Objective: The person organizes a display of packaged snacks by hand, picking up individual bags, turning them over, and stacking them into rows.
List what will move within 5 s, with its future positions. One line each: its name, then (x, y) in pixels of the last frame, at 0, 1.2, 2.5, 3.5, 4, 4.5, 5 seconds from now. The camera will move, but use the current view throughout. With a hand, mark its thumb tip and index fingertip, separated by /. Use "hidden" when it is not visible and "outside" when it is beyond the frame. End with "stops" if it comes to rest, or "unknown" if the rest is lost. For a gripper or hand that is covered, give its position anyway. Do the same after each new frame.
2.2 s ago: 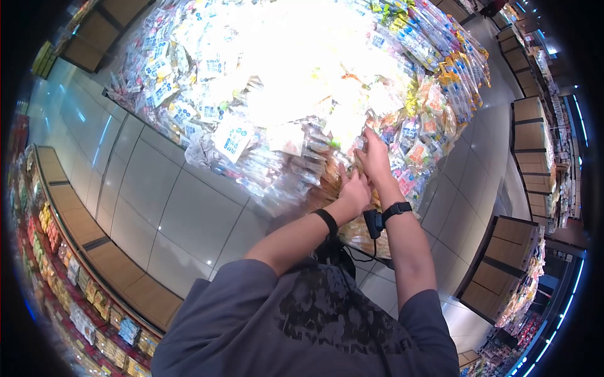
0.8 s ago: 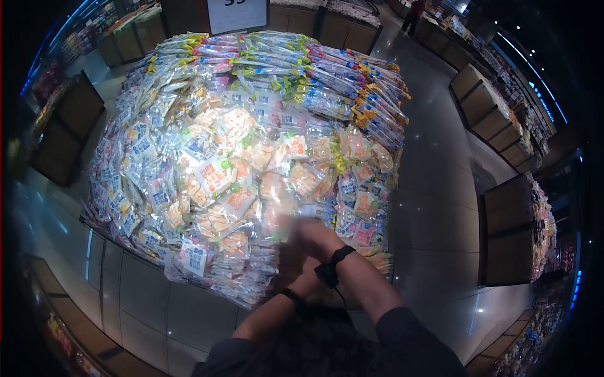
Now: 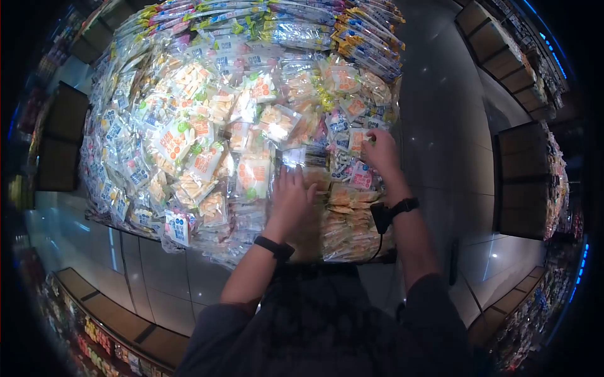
orange-label clear snack bag: (360, 141) (371, 152) stops
orange cracker packet: hidden hidden (314, 158) (335, 190) hidden hidden hidden
left hand: (314, 187)/(297, 164) (320, 182)/(317, 180) (321, 194)/(316, 182) (318, 199)/(315, 186) (318, 210)/(301, 183) (288, 209)/(281, 185) (290, 202)/(289, 189)
right hand: (364, 144)/(368, 132) (389, 143)/(389, 139) (320, 163)/(314, 139) (344, 185)/(337, 176) (311, 159)/(304, 151) (300, 185)/(294, 178) (306, 141)/(314, 129)

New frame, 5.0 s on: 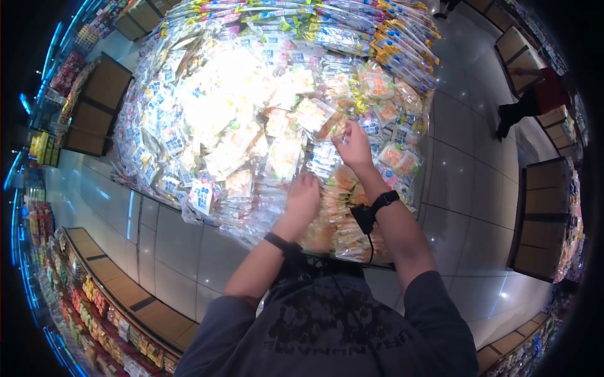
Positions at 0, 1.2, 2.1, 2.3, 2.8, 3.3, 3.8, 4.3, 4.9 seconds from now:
clear bag of brown snacks: (334, 126) (319, 176) hidden hidden hidden hidden hidden hidden hidden
left hand: (313, 192)/(314, 180) (311, 192)/(311, 168) (312, 183)/(316, 178) (311, 184)/(323, 168) (318, 187)/(327, 170) (318, 190)/(328, 181) (319, 189)/(331, 179) (314, 185)/(321, 167) (313, 188)/(317, 167)
right hand: (337, 137)/(345, 128) (319, 178)/(315, 174) (342, 182)/(339, 175) (346, 184)/(342, 173) (337, 187)/(335, 182) (327, 142)/(334, 121) (322, 161)/(324, 158) (323, 169)/(320, 163) (353, 159)/(350, 154)

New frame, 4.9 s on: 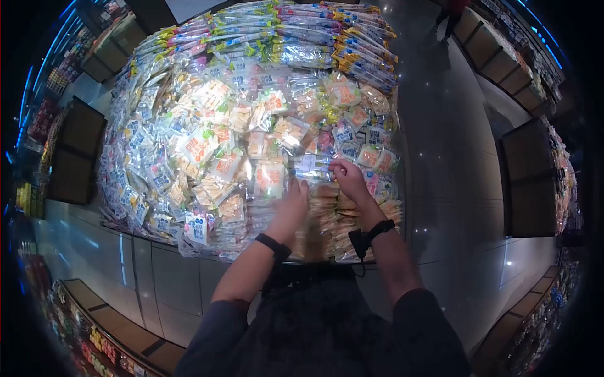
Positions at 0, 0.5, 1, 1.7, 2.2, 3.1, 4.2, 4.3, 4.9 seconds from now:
orange and green snack packet: (375, 99) (375, 99) (375, 99) (375, 99) (373, 94) (337, 157) (301, 178) (302, 177) (299, 186)
left hand: (301, 201)/(301, 181) (300, 204)/(303, 184) (300, 202)/(304, 182) (302, 202)/(303, 182) (302, 201)/(304, 183) (301, 203)/(305, 183) (302, 198)/(302, 184) (303, 202)/(305, 186) (301, 221)/(304, 194)
right hand: (334, 167)/(330, 163) (335, 164)/(328, 145) (358, 161)/(360, 146) (381, 129)/(393, 111) (379, 102)/(379, 95) (341, 166)/(345, 150) (306, 184)/(304, 174) (306, 184)/(303, 174) (304, 189)/(293, 177)

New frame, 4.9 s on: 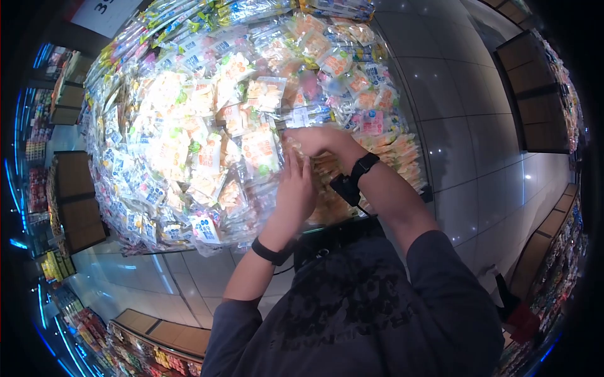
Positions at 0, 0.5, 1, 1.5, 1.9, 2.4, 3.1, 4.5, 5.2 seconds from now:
white, orange and green cracker bag: (261, 151) (261, 151) (259, 146) (262, 136) (262, 137) (267, 153) (263, 134) hidden hidden
small orange snack packet: hidden (355, 81) (355, 81) (334, 103) (293, 132) (293, 131) hidden hidden hidden
white and orange snack packet: hidden hidden hidden hidden hidden hidden (315, 100) (286, 131) (295, 135)
left hand: (310, 185)/(305, 155) (299, 201)/(302, 176) (272, 177)/(272, 161) (276, 167)/(269, 142) (265, 156)/(264, 139) (256, 172)/(260, 158) (282, 148)/(282, 135) (279, 180)/(279, 169) (292, 180)/(295, 170)
right hand: (304, 149)/(287, 139) (300, 132)/(291, 115) (278, 157)/(283, 152) (344, 101)/(343, 100) (295, 134)/(291, 130) (307, 129)/(294, 119) (325, 104)/(326, 95) (298, 130)/(278, 126) (325, 120)/(320, 113)

